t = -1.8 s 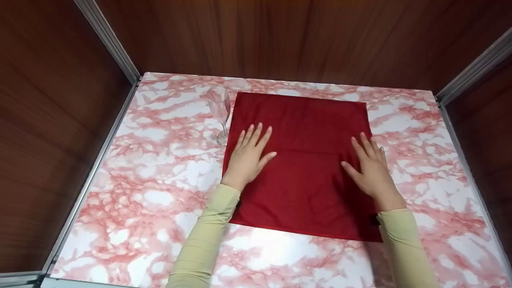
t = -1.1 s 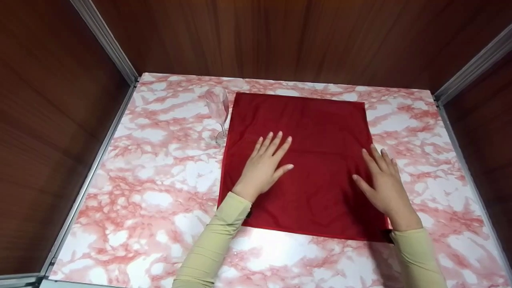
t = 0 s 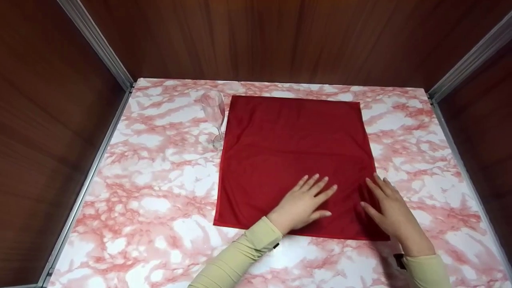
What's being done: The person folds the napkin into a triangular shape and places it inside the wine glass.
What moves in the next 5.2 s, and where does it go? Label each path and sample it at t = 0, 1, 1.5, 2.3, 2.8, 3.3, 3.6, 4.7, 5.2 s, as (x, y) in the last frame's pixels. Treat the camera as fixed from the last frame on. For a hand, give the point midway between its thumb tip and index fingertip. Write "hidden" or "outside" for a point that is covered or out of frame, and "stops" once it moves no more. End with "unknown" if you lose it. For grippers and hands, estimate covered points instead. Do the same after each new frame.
right hand: (366, 188) (371, 208) (372, 213) (369, 213) (371, 215) (371, 216) (371, 216) (371, 216) (377, 215)

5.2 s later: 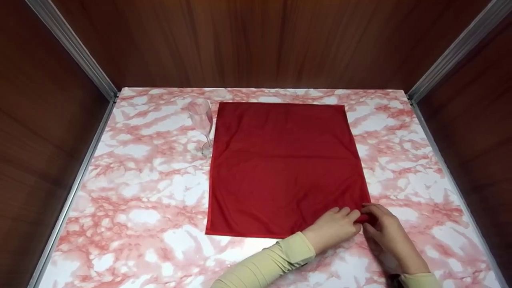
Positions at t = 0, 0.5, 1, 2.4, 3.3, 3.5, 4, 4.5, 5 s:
left hand: (359, 225) (356, 220) (357, 220) (351, 212) (351, 206) (349, 205) (340, 196) (325, 184) (304, 169)
right hand: (366, 214) (373, 213) (376, 205) (372, 204) (368, 198) (366, 196) (361, 188) (359, 175) (348, 162)

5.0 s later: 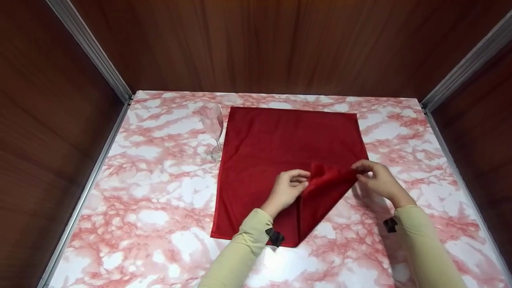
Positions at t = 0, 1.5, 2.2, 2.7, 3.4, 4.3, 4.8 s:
red cloth napkin: (293, 170) (288, 170) (295, 174) (296, 174) (294, 174) (285, 165) (285, 162)
left hand: (313, 176) (283, 167) (286, 169) (284, 168) (284, 160) (271, 128) (266, 117)
right hand: (358, 170) (343, 167) (350, 189) (340, 182) (312, 163) (300, 129) (294, 118)

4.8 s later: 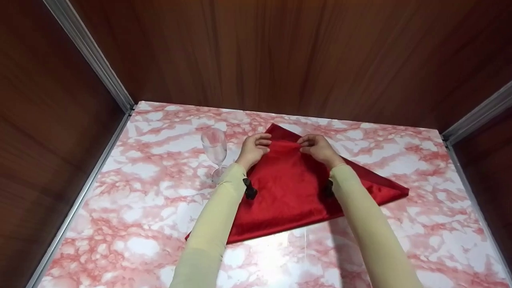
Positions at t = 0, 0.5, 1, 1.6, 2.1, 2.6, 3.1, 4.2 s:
red cloth napkin: (291, 191) (290, 191) (292, 198) (294, 215) (294, 218) (295, 217) (295, 213) (293, 209)
left hand: (274, 141) (268, 151) (270, 158) (274, 172) (280, 171) (283, 165) (281, 160) (275, 153)
right hand: (303, 144) (306, 146) (314, 155) (319, 175) (314, 173) (312, 167) (312, 159) (309, 152)

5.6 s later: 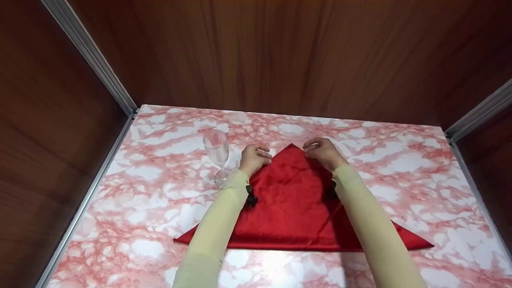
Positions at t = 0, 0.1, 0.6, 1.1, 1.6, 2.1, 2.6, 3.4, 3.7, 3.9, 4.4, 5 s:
left hand: (273, 154) (274, 154) (269, 158) (278, 182) (278, 223) (266, 232) (261, 228) (260, 222) unknown
right hand: (309, 148) (311, 150) (323, 158) (332, 183) (330, 223) (332, 234) (332, 233) (332, 230) (328, 234) (321, 238) (303, 246) (297, 250)

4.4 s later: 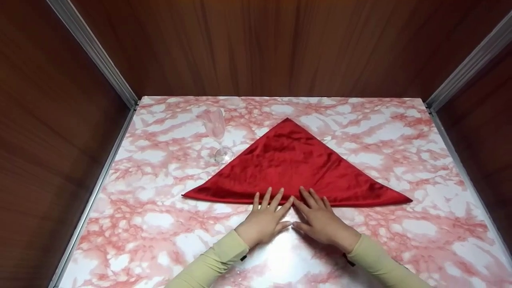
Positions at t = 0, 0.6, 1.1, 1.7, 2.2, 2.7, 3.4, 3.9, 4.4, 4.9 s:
right hand: (296, 207) (292, 211) (295, 211) (308, 210) (327, 208) (357, 203) (378, 203) (368, 204) (370, 200) (371, 196)

